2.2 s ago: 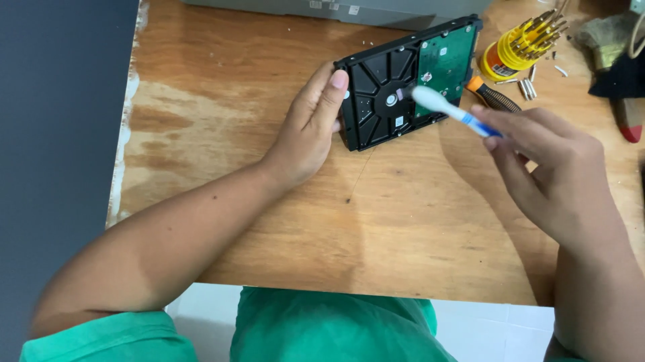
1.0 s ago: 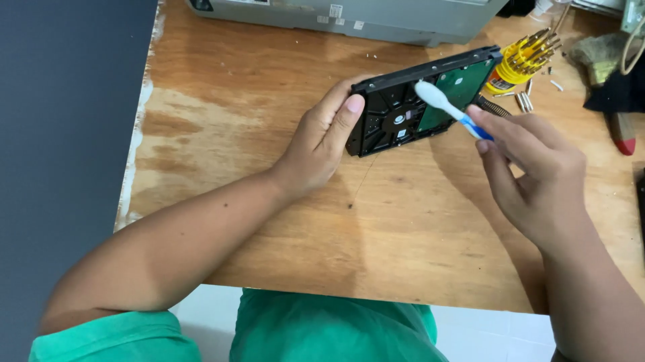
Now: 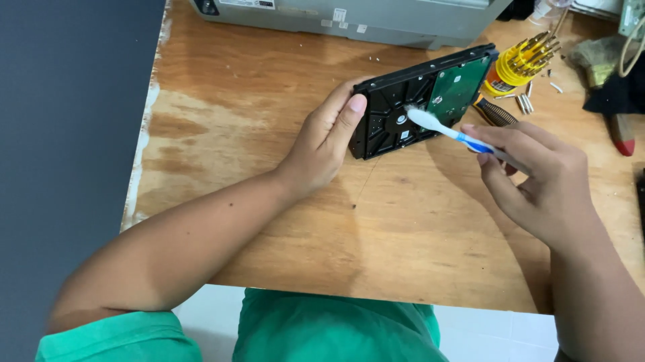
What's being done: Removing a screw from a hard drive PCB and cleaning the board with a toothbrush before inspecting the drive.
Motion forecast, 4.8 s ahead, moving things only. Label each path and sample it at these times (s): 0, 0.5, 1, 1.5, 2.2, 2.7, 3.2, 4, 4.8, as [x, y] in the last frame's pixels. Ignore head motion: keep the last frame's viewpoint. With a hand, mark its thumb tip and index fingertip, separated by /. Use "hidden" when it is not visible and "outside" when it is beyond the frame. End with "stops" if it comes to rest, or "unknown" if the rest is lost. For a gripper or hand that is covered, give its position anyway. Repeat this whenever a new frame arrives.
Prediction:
white and blue toothbrush: [478, 145] [459, 136] [446, 140] [445, 144] [440, 144] [430, 155] [438, 162] [438, 160] [443, 149]
right hand: [481, 151]/[466, 128] [465, 150]/[454, 122] [454, 151]/[442, 123] [454, 155]/[441, 129] [448, 154]/[436, 125] [440, 168]/[419, 139] [453, 168]/[431, 143] [455, 167]/[431, 145] [461, 162]/[435, 140]

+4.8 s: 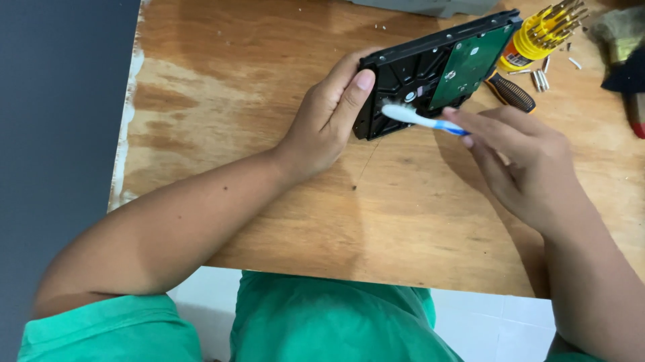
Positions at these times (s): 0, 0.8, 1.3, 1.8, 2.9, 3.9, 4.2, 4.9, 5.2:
black hard drive with green circuit board: [434, 75] [435, 78] [432, 73] [409, 87] [409, 90] [408, 88] [408, 86] stops
white and blue toothbrush: [453, 128] [447, 126] [458, 135] [544, 84] [505, 102] [464, 130] [446, 140] [446, 137] [511, 105]
left hand: [368, 76]/[393, 55] [370, 78]/[393, 56] [364, 69]/[388, 52] [333, 49]/[342, 33] [335, 49]/[353, 36] [332, 48]/[350, 33] [331, 47]/[344, 29] [334, 47]/[359, 38] [325, 45]/[334, 30]
right hand: [471, 142]/[445, 118] [459, 135]/[444, 109] [471, 146]/[451, 119] [540, 96]/[545, 70] [508, 111]/[509, 87] [482, 139]/[471, 120] [471, 147]/[455, 124] [460, 148]/[446, 125] [518, 115]/[517, 97]

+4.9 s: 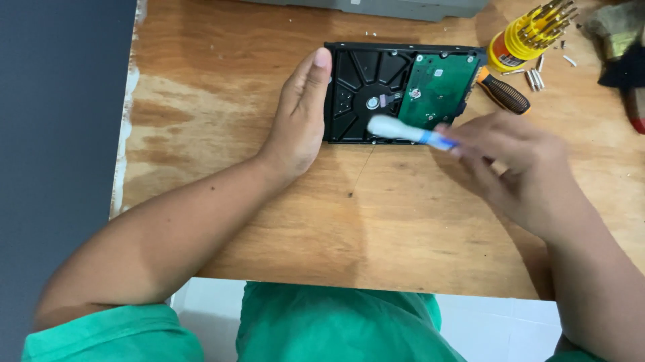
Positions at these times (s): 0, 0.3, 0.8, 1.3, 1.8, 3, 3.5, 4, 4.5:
black hard drive with green circuit board: [400, 94] [397, 90] [385, 78] [378, 70] [377, 68] [372, 66] [372, 66] [372, 71] [373, 79]
white and blue toothbrush: [440, 142] [506, 107] [521, 99] [511, 121] [528, 114] [526, 111] [540, 111] [556, 90] [523, 108]
left hand: [324, 58]/[350, 46] [315, 56]/[325, 39] [296, 48]/[303, 42] [288, 48]/[291, 44] [289, 49]/[290, 44] [282, 47]/[286, 47] stops
right hand: [456, 152]/[440, 130] [513, 117]/[511, 99] [528, 105]/[527, 84] [519, 138]/[501, 114] [532, 125]/[518, 103] [531, 119]/[525, 99] [545, 117]/[537, 96] [562, 104]/[561, 75] [534, 118]/[526, 89]

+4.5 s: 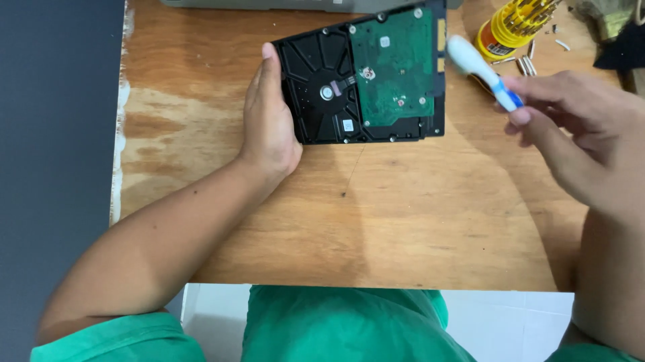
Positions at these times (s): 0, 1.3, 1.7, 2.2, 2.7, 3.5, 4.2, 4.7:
black hard drive with green circuit board: [358, 78] [358, 76] [386, 114] [408, 114] [420, 95] [423, 124] [414, 135] [373, 95]
white and blue toothbrush: [509, 99] [488, 127] [545, 101] [517, 123] [512, 167] [578, 122] [564, 114] [551, 127]
left hand: [264, 50]/[270, 52] [261, 51]/[274, 47] [282, 74]/[302, 100] [306, 90]/[350, 73] [324, 79]/[345, 40] [335, 104]/[342, 100] [341, 96]/[370, 100] [286, 64]/[307, 51]
right hand: [520, 107]/[510, 79] [515, 133]/[491, 108] [487, 152]/[497, 93] [454, 142]/[471, 129] [492, 155]/[492, 108] [494, 124]/[500, 117] [484, 118]/[489, 120] [502, 104]/[496, 60]

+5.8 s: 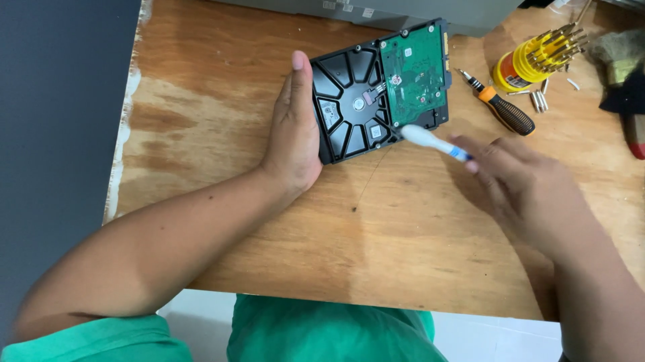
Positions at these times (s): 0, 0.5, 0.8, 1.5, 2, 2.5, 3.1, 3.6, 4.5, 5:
black hard drive with green circuit board: [379, 93] [378, 92] [381, 92] [383, 97] [386, 98] [392, 106] [397, 109] [392, 103] [379, 92] [378, 94]
white and blue toothbrush: [465, 156] [492, 151] [440, 172] [452, 167] [456, 163] [449, 167] [438, 170] [449, 176] [468, 162] [512, 148]
left hand: [296, 60]/[302, 54] [297, 61]/[302, 53] [302, 63]/[306, 52] [307, 67]/[323, 49] [310, 70]/[319, 51] [319, 70]/[351, 74] [324, 72]/[328, 107] [318, 68]/[335, 62] [295, 60]/[298, 60] [295, 61]/[298, 60]
right hand: [478, 168]/[461, 135] [497, 163]/[485, 130] [453, 186]/[444, 148] [460, 182]/[457, 145] [464, 173]/[460, 137] [456, 183]/[448, 144] [438, 186]/[435, 149] [456, 194]/[447, 156] [479, 176]/[466, 139] [513, 160]/[507, 130]

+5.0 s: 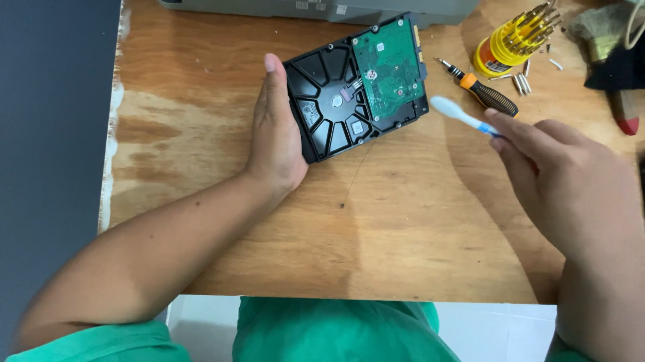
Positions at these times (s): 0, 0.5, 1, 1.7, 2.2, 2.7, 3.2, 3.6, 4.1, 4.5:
black hard drive with green circuit board: [356, 88] [357, 90] [356, 91] [357, 93] [358, 93] [360, 95] [358, 94] [356, 93] [359, 98] [367, 108]
white and blue toothbrush: [494, 133] [476, 145] [465, 145] [453, 155] [439, 171] [459, 154] [506, 131] [512, 146] [508, 148] [528, 118]
right hand: [495, 144]/[487, 115] [488, 156]/[477, 122] [472, 163]/[462, 126] [461, 169]/[449, 131] [452, 185]/[439, 144] [470, 169]/[455, 131] [510, 142]/[501, 110] [519, 151]/[501, 119] [519, 154]/[498, 127] [525, 128]/[513, 95]

